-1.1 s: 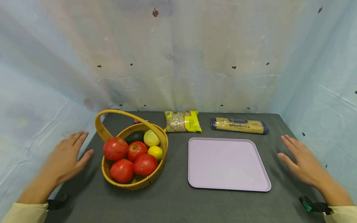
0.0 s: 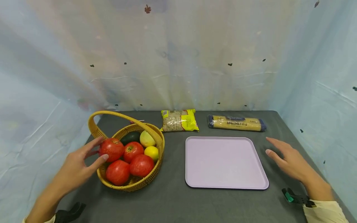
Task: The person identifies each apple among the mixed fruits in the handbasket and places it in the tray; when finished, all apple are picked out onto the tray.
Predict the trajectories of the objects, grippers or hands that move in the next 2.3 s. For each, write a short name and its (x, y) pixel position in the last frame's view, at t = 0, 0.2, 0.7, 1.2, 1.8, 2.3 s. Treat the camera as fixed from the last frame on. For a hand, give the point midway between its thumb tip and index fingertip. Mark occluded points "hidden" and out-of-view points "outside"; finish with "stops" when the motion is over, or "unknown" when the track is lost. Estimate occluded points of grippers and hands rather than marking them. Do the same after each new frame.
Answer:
red apple: (112, 150) (112, 150) (112, 149) (113, 149) (123, 156) hidden
left hand: (103, 148) (108, 147) (111, 146) (113, 147) (118, 154) unknown
right hand: (265, 145) (259, 145) (253, 152) (252, 151) (251, 150) unknown

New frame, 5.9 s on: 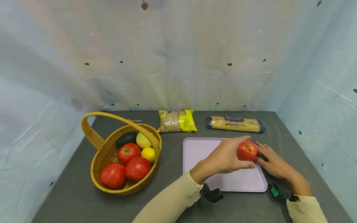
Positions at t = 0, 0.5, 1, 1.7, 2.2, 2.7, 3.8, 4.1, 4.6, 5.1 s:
large red apple: (113, 176) (113, 176) (113, 176) (115, 175) (115, 175) (113, 170) (169, 169) (192, 169) (221, 166) (247, 164)
left hand: (251, 152) (219, 190) (140, 183) (113, 172) (115, 171) (115, 167) (167, 169) (191, 169) (221, 166) (249, 166)

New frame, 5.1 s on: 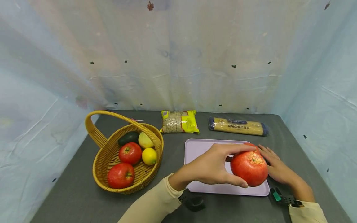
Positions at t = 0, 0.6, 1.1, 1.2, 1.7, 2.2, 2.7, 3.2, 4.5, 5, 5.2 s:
large red apple: (249, 167) (256, 177) (251, 180) (251, 180) (252, 180) (252, 179) (250, 179) (253, 180) stops
left hand: (251, 169) (257, 175) (253, 179) (253, 180) (253, 181) (253, 180) (246, 175) (241, 181) (122, 176) stops

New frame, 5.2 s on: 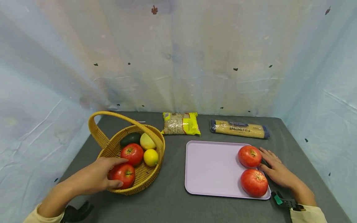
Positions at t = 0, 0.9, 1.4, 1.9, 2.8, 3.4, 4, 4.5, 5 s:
red apple: (122, 176) (121, 173) (131, 167) (167, 171) (213, 153) (228, 148) (227, 149) (226, 154) (226, 154)
left hand: (123, 175) (124, 173) (132, 166) (167, 170) (215, 153) (230, 147) (228, 148) (227, 152) (226, 151)

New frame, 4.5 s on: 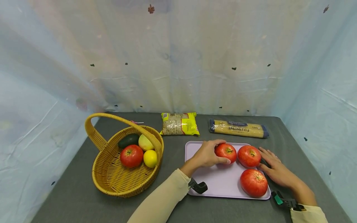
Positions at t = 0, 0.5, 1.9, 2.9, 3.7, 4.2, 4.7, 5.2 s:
red apple: (132, 156) (132, 156) (132, 156) (132, 156) (131, 160) (130, 159) (128, 155) (127, 164)
left hand: (227, 152) (225, 151) (147, 170) (125, 151) (133, 158) (131, 157) (129, 154) (129, 162)

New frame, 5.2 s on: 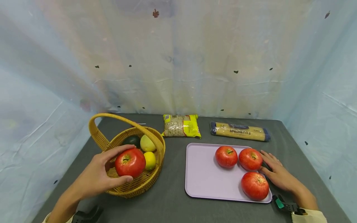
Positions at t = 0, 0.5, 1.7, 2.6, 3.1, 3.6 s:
red apple: (130, 164) (163, 184) (233, 177) (232, 180) stops
left hand: (131, 162) (164, 183) (238, 179) (235, 181) (234, 182) (222, 182)

